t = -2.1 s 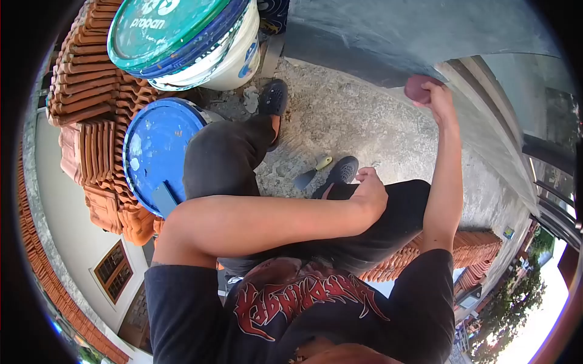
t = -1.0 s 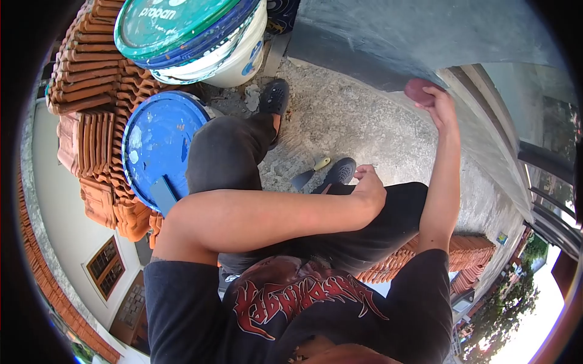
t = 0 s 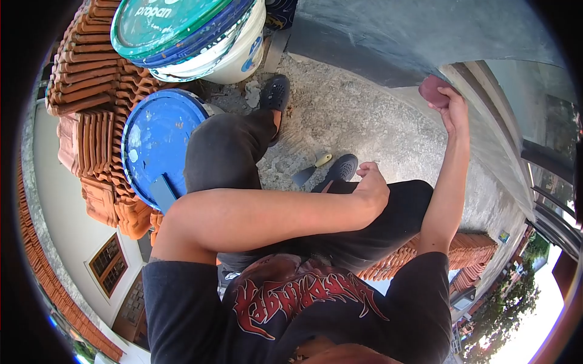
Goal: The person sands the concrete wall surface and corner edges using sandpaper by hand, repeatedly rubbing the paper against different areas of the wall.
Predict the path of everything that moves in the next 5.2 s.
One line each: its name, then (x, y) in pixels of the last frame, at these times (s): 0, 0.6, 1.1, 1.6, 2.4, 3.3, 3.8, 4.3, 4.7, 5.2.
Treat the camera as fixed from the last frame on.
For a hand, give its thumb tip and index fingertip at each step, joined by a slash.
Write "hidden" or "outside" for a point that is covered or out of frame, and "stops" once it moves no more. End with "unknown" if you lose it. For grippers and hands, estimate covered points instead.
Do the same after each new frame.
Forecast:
sandpaper sheet, maroon with beige backing: (433, 90) (421, 89) (422, 87) (424, 85) (424, 85) (421, 83) (422, 84) (421, 83) (417, 87) (413, 85)
left hand: (355, 200)/(359, 192) (355, 203)/(359, 192) (354, 201)/(356, 191) (354, 198)/(356, 190) (368, 187)/(370, 178) (375, 188)/(377, 176) (370, 197)/(369, 186) (365, 198)/(365, 186) (365, 197)/(363, 187) (369, 197)/(371, 185)
right hand: (442, 85)/(438, 82) (428, 84)/(426, 81) (432, 83)/(428, 81) (434, 81)/(429, 77) (430, 80)/(425, 75) (431, 78)/(428, 74) (432, 76)/(428, 75) (435, 79)/(425, 78) (425, 80)/(420, 80) (419, 80)/(416, 79)

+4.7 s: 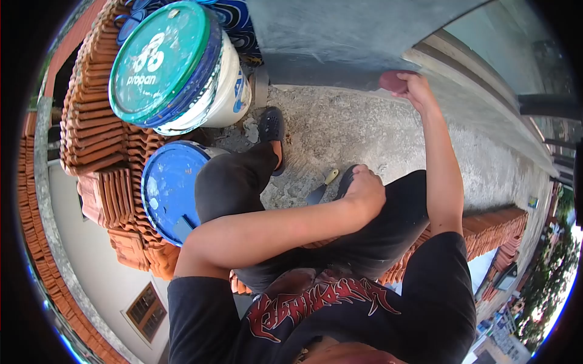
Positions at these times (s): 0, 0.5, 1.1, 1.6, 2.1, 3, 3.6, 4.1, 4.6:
sandpaper sheet, maroon with beige backing: (393, 82) (389, 81) (395, 89) (391, 82) (393, 84) (401, 83) (378, 84) (370, 80) (368, 75)
right hand: (397, 73)/(393, 74) (393, 75)/(391, 74) (399, 81)/(397, 81) (400, 74)/(397, 74) (398, 76)/(395, 77) (408, 77)/(403, 77) (383, 75)/(382, 75) (378, 72)/(375, 72) (376, 68)/(373, 68)

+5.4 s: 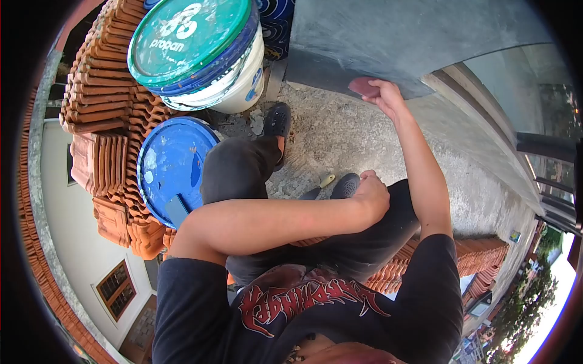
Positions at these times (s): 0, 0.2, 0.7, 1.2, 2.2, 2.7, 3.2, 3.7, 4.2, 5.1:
sandpaper sheet, maroon with beige backing: (363, 87) (371, 83) (362, 81) (392, 86) (395, 98) (351, 93) (347, 98) (372, 91) (379, 92) (366, 93)
left hand: (366, 209)/(367, 198) (363, 204)/(364, 194) (371, 201)/(370, 190) (370, 191)/(371, 181) (407, 96)/(390, 97) (353, 73)/(341, 72) (363, 89)/(353, 81) (388, 80)/(377, 75) (395, 81)/(384, 76) (380, 81)/(367, 76)
right hand: (372, 80)/(368, 80) (378, 77)/(373, 76) (370, 76)/(366, 74) (396, 80)/(394, 82) (376, 111)/(405, 80) (337, 120)/(367, 79) (322, 160)/(319, 144) (307, 165)/(303, 139) (307, 156)/(304, 136) (320, 152)/(321, 136)

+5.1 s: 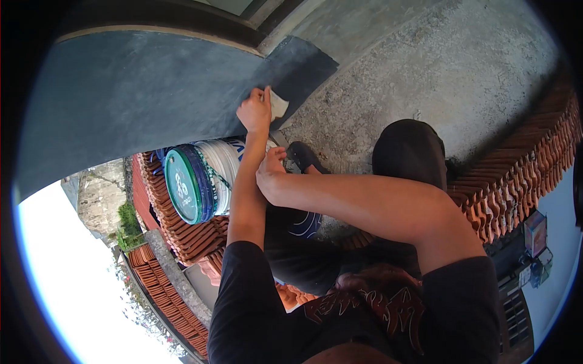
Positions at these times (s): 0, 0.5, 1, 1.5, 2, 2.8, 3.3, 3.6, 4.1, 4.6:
sandpaper sheet, maroon with beige backing: (277, 105) (274, 99) (274, 95) (286, 97) (284, 85) (285, 86) (288, 90) (289, 86) (290, 80) (291, 78)
left hand: (269, 87)/(262, 97) (263, 82)/(258, 93) (261, 78)/(256, 89) (278, 76)/(272, 86) (274, 69)/(268, 79) (273, 68)/(267, 79) (278, 72)/(272, 82) (277, 68)/(270, 78) (280, 59)/(272, 70) (279, 58)/(271, 68)
right hand: (280, 183)/(277, 169) (276, 179)/(276, 168) (273, 174)/(274, 163) (293, 176)/(296, 166) (294, 176)/(295, 168) (291, 174)/(293, 164) (291, 172)/(293, 164) (291, 171)/(292, 163) (295, 168)/(295, 160) (290, 169)/(291, 159)

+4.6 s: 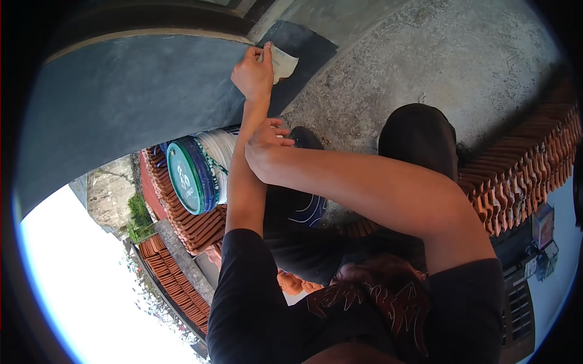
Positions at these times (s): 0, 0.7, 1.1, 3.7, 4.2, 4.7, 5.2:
sandpaper sheet, maroon with beige backing: (283, 64) (280, 67) (280, 68) (295, 69) (296, 65) (303, 58) (311, 53)
left hand: (269, 44)/(262, 55) (268, 47)/(261, 57) (269, 44)/(262, 55) (283, 49)/(278, 60) (284, 47)/(278, 59) (293, 38)/(286, 49) (300, 35)/(292, 44)

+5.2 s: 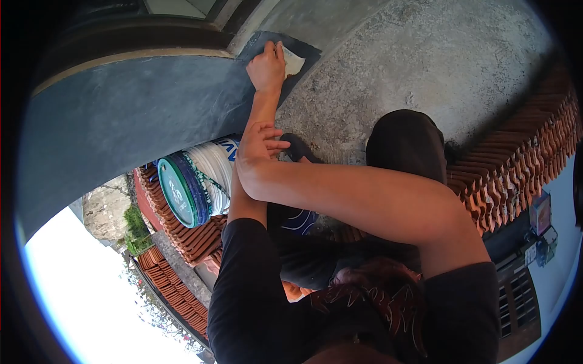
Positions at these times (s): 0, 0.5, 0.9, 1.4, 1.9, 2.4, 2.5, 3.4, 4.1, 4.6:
sandpaper sheet, maroon with beige backing: (292, 62) (292, 62) (295, 61) (279, 61) (236, 146) (255, 155) (258, 156) (194, 156) (195, 148) (186, 151)
left hand: (281, 44)/(273, 53) (285, 40)/(275, 47) (286, 37)/(278, 44) (270, 45)/(261, 52) (227, 138)/(230, 133) (231, 146)/(234, 139) (233, 146)/(237, 140) (180, 147)/(179, 149) (181, 138)/(180, 144) (171, 141)/(170, 148)
right hand: (278, 167)/(281, 154) (278, 166)/(281, 151) (279, 165)/(283, 150) (271, 164)/(269, 152) (259, 176)/(244, 146) (257, 156)/(234, 120) (256, 158)/(240, 120) (207, 162)/(210, 150) (222, 187)/(221, 171) (228, 188)/(224, 173)

